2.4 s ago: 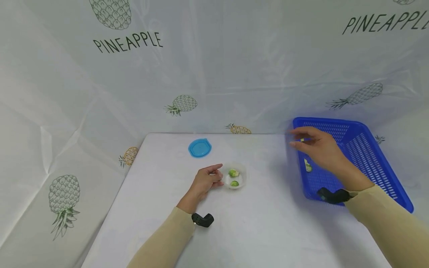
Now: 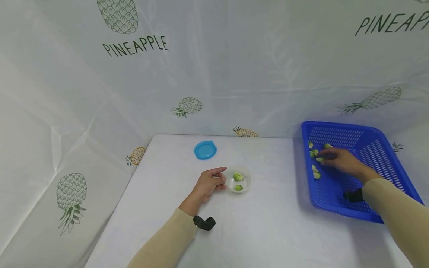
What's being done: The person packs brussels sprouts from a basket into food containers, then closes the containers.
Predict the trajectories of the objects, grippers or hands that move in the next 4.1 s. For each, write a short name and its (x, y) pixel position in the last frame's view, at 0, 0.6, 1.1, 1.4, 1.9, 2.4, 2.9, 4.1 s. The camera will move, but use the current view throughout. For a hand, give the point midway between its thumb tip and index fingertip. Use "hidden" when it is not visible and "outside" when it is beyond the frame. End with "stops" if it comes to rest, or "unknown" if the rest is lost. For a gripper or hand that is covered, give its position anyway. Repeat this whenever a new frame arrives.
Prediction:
small green brussels sprout: (319, 159) (323, 157) (325, 154) (324, 151) (327, 148) (324, 146) (315, 146) (280, 157)
right hand: (324, 160) (327, 156) (330, 153) (329, 151) (332, 149) (331, 146) (323, 147) (287, 157)

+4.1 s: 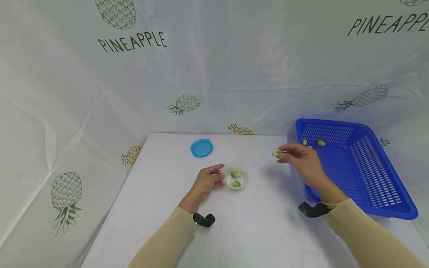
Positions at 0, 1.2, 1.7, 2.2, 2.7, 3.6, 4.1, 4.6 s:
small green brussels sprout: (277, 153) (248, 169) (246, 169) (244, 171) (243, 172) (240, 178) stops
right hand: (283, 153) (252, 170) (249, 171) (246, 173) (245, 175) (245, 173) (248, 167) (259, 156)

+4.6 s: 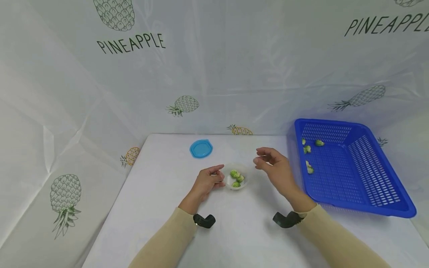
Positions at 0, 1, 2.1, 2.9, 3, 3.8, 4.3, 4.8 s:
plump green brussels sprout: (319, 142) (319, 142) (319, 142) (319, 142) (320, 145) (324, 150) (324, 151) (317, 146)
right hand: (258, 156) (320, 125) (325, 135) (323, 140) (324, 142) (326, 150) (326, 154) (319, 147)

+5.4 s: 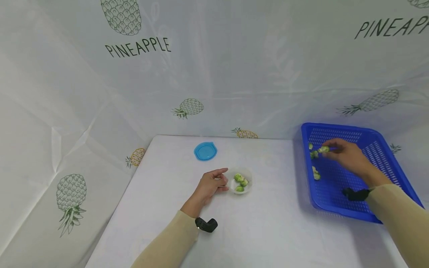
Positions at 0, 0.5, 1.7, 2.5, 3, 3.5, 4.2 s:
plump green brussels sprout: (324, 150) (323, 146) (267, 161) (239, 172) (233, 175) (232, 176) (233, 185)
right hand: (327, 149) (327, 148) (272, 163) (242, 173) (235, 178) stops

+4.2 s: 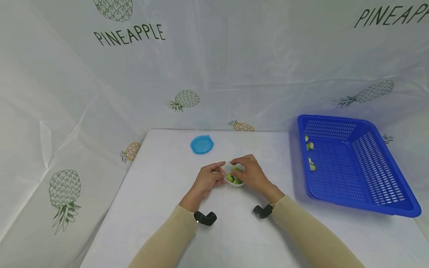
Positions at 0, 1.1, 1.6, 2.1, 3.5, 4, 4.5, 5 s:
pale elongated brussels sprout: (311, 162) (311, 162) (311, 162) (311, 162) (311, 162) (311, 162) (311, 160) (322, 155)
right hand: (232, 169) (243, 159) (260, 152) (293, 140) (319, 150) (311, 157) (311, 159) (323, 154)

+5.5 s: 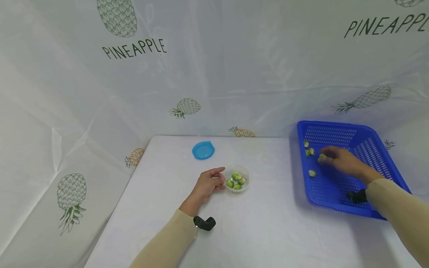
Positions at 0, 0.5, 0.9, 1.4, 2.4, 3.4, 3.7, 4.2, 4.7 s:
pale elongated brussels sprout: (322, 157) (320, 153) (320, 150) (316, 148) (303, 147) (277, 153) (265, 157) (248, 167) (244, 176)
right hand: (324, 156) (324, 153) (324, 151) (322, 149) (310, 148) (284, 155) (270, 159) (252, 169) (248, 177)

